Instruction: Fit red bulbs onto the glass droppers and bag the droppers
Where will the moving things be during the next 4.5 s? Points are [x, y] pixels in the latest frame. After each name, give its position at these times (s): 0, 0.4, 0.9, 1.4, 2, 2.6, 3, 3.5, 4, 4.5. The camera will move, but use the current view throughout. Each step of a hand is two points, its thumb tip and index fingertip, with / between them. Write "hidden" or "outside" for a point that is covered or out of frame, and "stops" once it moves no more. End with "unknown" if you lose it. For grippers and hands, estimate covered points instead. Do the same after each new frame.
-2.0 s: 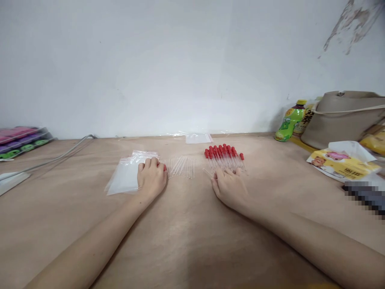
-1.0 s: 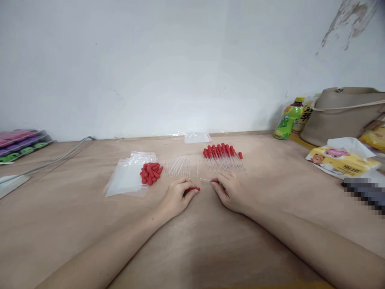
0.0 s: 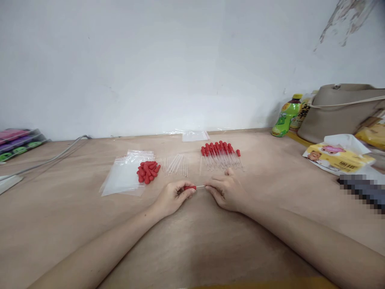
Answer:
red rubber bulb: [190, 188] [189, 186] [189, 187] [206, 158] hidden hidden hidden hidden hidden hidden
clear glass dropper tube: [203, 187] [203, 185] [202, 186] [216, 166] hidden hidden hidden hidden hidden hidden
red rubber bulb: hidden hidden hidden hidden hidden hidden [144, 166] [184, 176] [185, 182] [188, 187]
clear glass dropper tube: hidden hidden hidden hidden hidden [202, 168] [210, 173] [208, 176] [201, 181] [201, 186]
left hand: [195, 191]/[196, 190] [194, 190]/[195, 188] [195, 191]/[195, 189] [189, 186]/[190, 182] [192, 190]/[183, 195] [177, 176]/[174, 178] [153, 164]/[143, 166] [183, 174]/[182, 174] [190, 185]/[186, 182] [193, 190]/[194, 189]
right hand: [209, 187]/[206, 189] [210, 185]/[207, 187] [206, 185]/[209, 193] [217, 168]/[219, 174] [209, 153]/[214, 160] [205, 169]/[208, 171] [215, 177]/[218, 179] [214, 178]/[212, 179] [208, 184]/[202, 183] [207, 186]/[199, 186]

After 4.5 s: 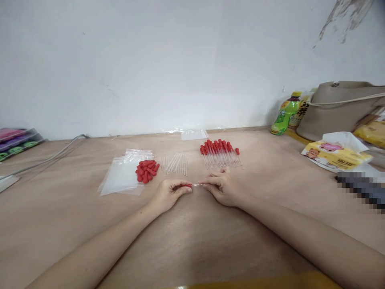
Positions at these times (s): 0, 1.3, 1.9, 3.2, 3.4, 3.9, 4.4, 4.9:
red rubber bulb: [187, 185] [190, 187] [187, 185] [194, 173] [195, 152] stops
clear glass dropper tube: [200, 185] [199, 184] [200, 183] [206, 178] [201, 159] [199, 160] stops
left hand: [192, 188]/[193, 187] [190, 188]/[193, 192] [191, 188]/[194, 186] [187, 183]/[185, 173] [186, 185]/[186, 186] [187, 185]/[186, 187] [163, 166]/[161, 165] [155, 172]/[154, 174]
right hand: [206, 184]/[198, 184] [210, 181]/[202, 185] [207, 182]/[205, 184] [205, 177]/[210, 185] [202, 158]/[206, 165] [200, 156]/[204, 160] [187, 163]/[192, 165] [188, 163]/[190, 168]

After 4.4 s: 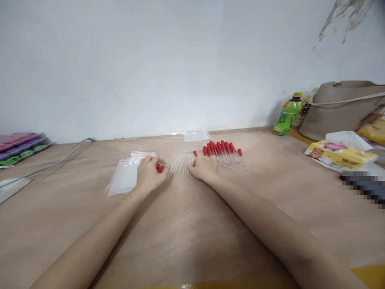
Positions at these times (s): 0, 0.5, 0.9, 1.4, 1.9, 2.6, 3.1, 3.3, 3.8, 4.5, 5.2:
red rubber bulb: hidden [155, 171] [159, 171] [182, 178] [189, 182] [193, 190] [190, 189] [191, 190] [192, 190] [204, 149] hidden
clear glass dropper tube: hidden [190, 164] [197, 170] [207, 175] [203, 180] [205, 188] [204, 188] [204, 188] [203, 189] [208, 159] hidden
left hand: [167, 168]/[166, 167] [160, 173]/[159, 175] [161, 172]/[160, 173] [188, 176]/[190, 178] [193, 182]/[190, 181] [196, 191]/[199, 194] [198, 192]/[198, 190] [199, 193]/[199, 191] [199, 193]/[202, 192] [194, 187]/[194, 186] [187, 183]/[187, 185]
right hand: [191, 164]/[195, 167] [191, 164]/[194, 169] [198, 170]/[201, 174] [215, 181]/[211, 180] [212, 184]/[205, 182] [212, 189]/[205, 189] [210, 186]/[208, 189] [208, 185]/[209, 191] [203, 186]/[207, 196] [206, 156]/[209, 162] [194, 163]/[198, 164]

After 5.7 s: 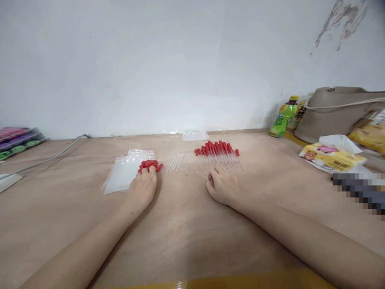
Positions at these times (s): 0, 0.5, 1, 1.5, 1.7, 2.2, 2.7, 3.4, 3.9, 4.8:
red rubber bulb: hidden hidden [188, 184] [189, 184] [188, 181] [190, 186] [190, 186] [188, 185] [189, 188] [200, 162]
clear glass dropper tube: [203, 176] [205, 179] [203, 182] [201, 182] [201, 181] [202, 184] [202, 184] [202, 184] [202, 187] [209, 169]
left hand: [151, 176]/[151, 177] [164, 179]/[168, 176] [191, 186]/[193, 185] [192, 185]/[193, 186] [192, 184]/[194, 183] [192, 187]/[195, 188] [192, 189]/[195, 189] [191, 188]/[193, 186] [192, 191]/[195, 189] [189, 187]/[189, 184]
right hand: [210, 179]/[210, 180] [209, 182]/[212, 182] [207, 180]/[209, 183] [204, 182]/[207, 184] [204, 182]/[206, 185] [207, 183]/[206, 185] [207, 181]/[206, 185] [208, 184]/[207, 186] [205, 184]/[209, 191] [208, 169]/[212, 176]

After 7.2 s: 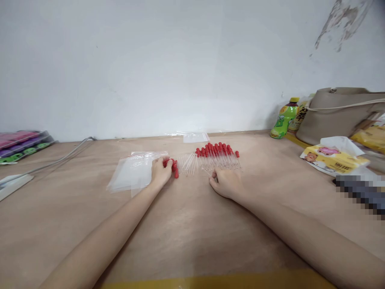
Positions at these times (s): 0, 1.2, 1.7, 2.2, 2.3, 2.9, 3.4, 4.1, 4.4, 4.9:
red rubber bulb: hidden [189, 183] [187, 181] [187, 187] [188, 188] [186, 185] [186, 188] [187, 190] [187, 187] [208, 151]
clear glass dropper tube: [208, 173] [203, 178] [200, 180] [199, 187] [200, 187] [201, 184] [200, 186] [200, 189] [199, 188] [213, 158]
left hand: [170, 160]/[169, 159] [187, 185]/[191, 179] [188, 185]/[192, 180] [189, 188]/[193, 189] [190, 189]/[194, 191] [190, 188]/[192, 185] [190, 191]/[192, 188] [191, 192]/[193, 189] [190, 190]/[192, 185] [190, 190]/[189, 187]
right hand: [213, 177]/[215, 179] [209, 181]/[206, 182] [205, 183]/[202, 185] [204, 186]/[199, 189] [204, 186]/[199, 190] [207, 186]/[203, 185] [206, 187]/[203, 189] [202, 187]/[206, 195] [202, 188]/[204, 193] [211, 157]/[214, 164]

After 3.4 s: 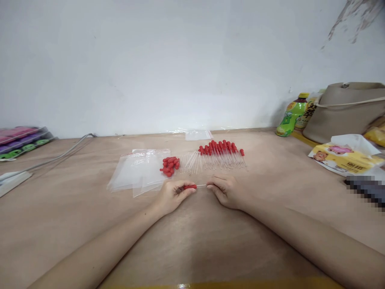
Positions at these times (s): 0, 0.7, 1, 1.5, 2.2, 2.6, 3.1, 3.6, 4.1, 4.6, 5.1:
red rubber bulb: [189, 187] [191, 189] [190, 186] [211, 149] hidden hidden hidden hidden hidden hidden hidden
clear glass dropper tube: [204, 185] [204, 188] [203, 187] [217, 156] hidden hidden hidden hidden hidden hidden hidden
red rubber bulb: hidden hidden hidden hidden hidden hidden [164, 169] [189, 179] [191, 181] [192, 183] [195, 190]
clear glass dropper tube: hidden hidden hidden hidden hidden hidden [202, 159] [215, 168] [204, 180] [205, 182] [206, 187]
left hand: [194, 190]/[196, 187] [194, 191]/[197, 188] [194, 189]/[195, 184] [193, 190]/[193, 186] [193, 190]/[192, 190] [180, 174]/[180, 175] [170, 168]/[169, 170] [184, 175]/[188, 172] [193, 180]/[190, 180] [196, 186]/[197, 185] [198, 191]/[200, 193]
right hand: [210, 187]/[207, 189] [207, 186]/[210, 195] [207, 187]/[208, 192] [215, 154]/[218, 162] [201, 158]/[205, 162] [203, 162]/[203, 164] [205, 157]/[208, 162] [216, 175]/[211, 168] [212, 183]/[209, 184] [211, 185]/[207, 187] [212, 185]/[208, 187]

